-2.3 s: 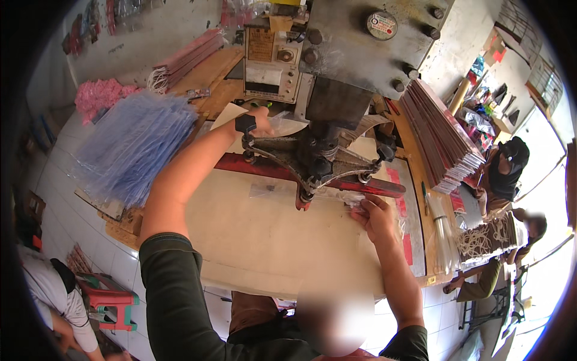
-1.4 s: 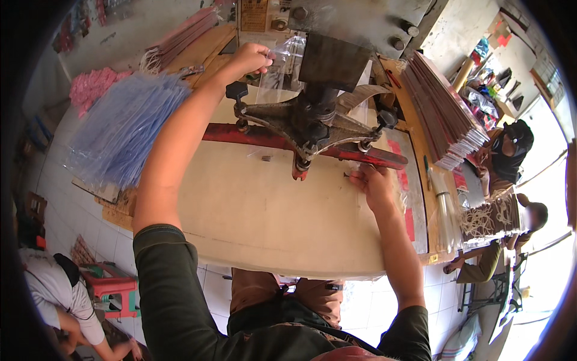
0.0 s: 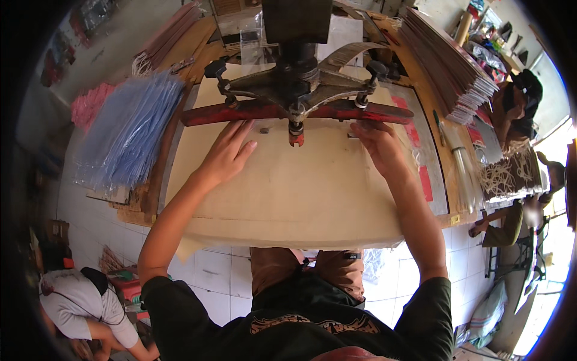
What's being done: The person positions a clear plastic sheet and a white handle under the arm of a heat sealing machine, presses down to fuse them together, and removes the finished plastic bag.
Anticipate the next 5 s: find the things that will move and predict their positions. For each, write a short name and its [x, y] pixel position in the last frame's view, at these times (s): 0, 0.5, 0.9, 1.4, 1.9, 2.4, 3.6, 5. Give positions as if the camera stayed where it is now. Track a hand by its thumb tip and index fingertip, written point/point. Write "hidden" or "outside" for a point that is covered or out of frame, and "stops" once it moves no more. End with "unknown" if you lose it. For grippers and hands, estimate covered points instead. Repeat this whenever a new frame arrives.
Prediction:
right hand: [364, 129]/[361, 118] [381, 148]/[372, 128] [375, 147]/[363, 125] [358, 142]/[358, 125] [361, 137]/[359, 123] [365, 135]/[362, 124] [369, 127]/[367, 119] [371, 131]/[370, 122]

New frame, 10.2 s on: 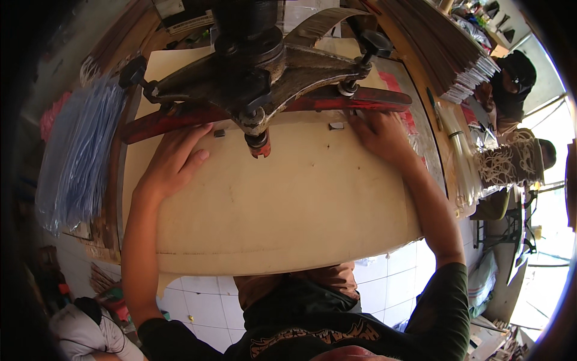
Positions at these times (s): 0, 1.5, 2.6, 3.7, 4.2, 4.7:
clear plastic bag sheet: [290, 118] [291, 122] [252, 120] [293, 122] stops

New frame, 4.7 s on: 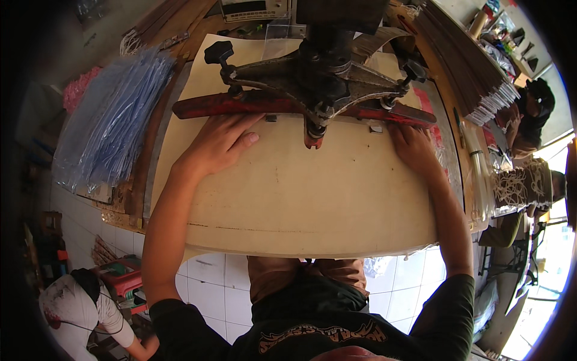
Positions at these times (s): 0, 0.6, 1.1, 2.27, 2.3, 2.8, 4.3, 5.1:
right hand: [395, 130]/[393, 122] [395, 128]/[393, 121] [394, 128]/[393, 121] [397, 132]/[395, 126] [398, 131]/[396, 124] [394, 129]/[395, 124] [395, 136]/[397, 120] [387, 147]/[384, 120]

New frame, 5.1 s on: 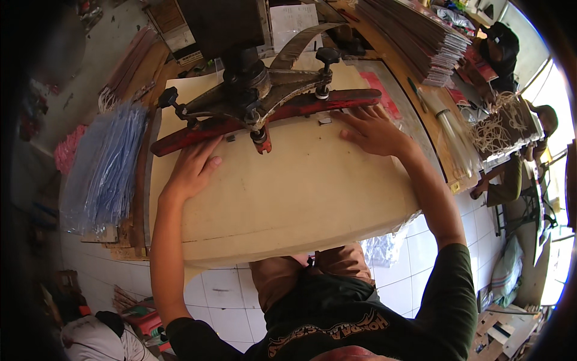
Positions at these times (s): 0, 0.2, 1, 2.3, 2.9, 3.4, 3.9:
left hand: [218, 159]/[219, 136] [217, 160]/[219, 135] [219, 153]/[221, 130] [220, 154]/[221, 132] [222, 159]/[222, 135] [215, 166]/[215, 140] [212, 171]/[210, 147]
right hand: [344, 134]/[336, 112] [344, 134]/[337, 112] [347, 127]/[338, 107] [347, 129]/[338, 107] [350, 133]/[341, 111] [381, 133]/[369, 121] [454, 132]/[457, 128]

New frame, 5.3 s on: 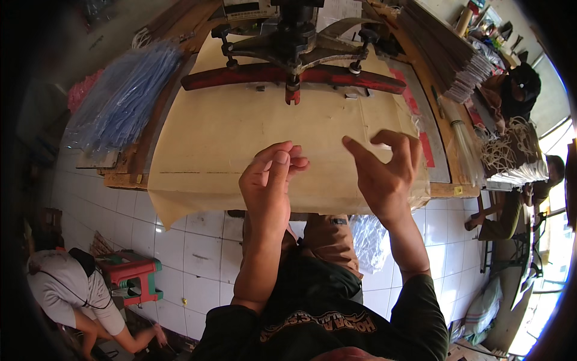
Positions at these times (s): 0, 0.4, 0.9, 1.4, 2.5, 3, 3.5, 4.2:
translucent white handle strip: [323, 153] [311, 133] [316, 154] [324, 131] [311, 137] [308, 125] stops
left hand: [282, 154]/[289, 142] [272, 147]/[274, 133] [288, 164]/[290, 147] [255, 152]/[260, 131] [279, 109]/[274, 107] [283, 102]/[276, 100] [281, 111]/[278, 101] [275, 112]/[279, 101]
right hand: [366, 158]/[353, 141] [361, 137]/[362, 119] [334, 155]/[308, 159] [376, 114]/[364, 104] [336, 103]/[343, 97] [337, 101]/[339, 98] [330, 120]/[337, 99] [331, 119]/[338, 97]

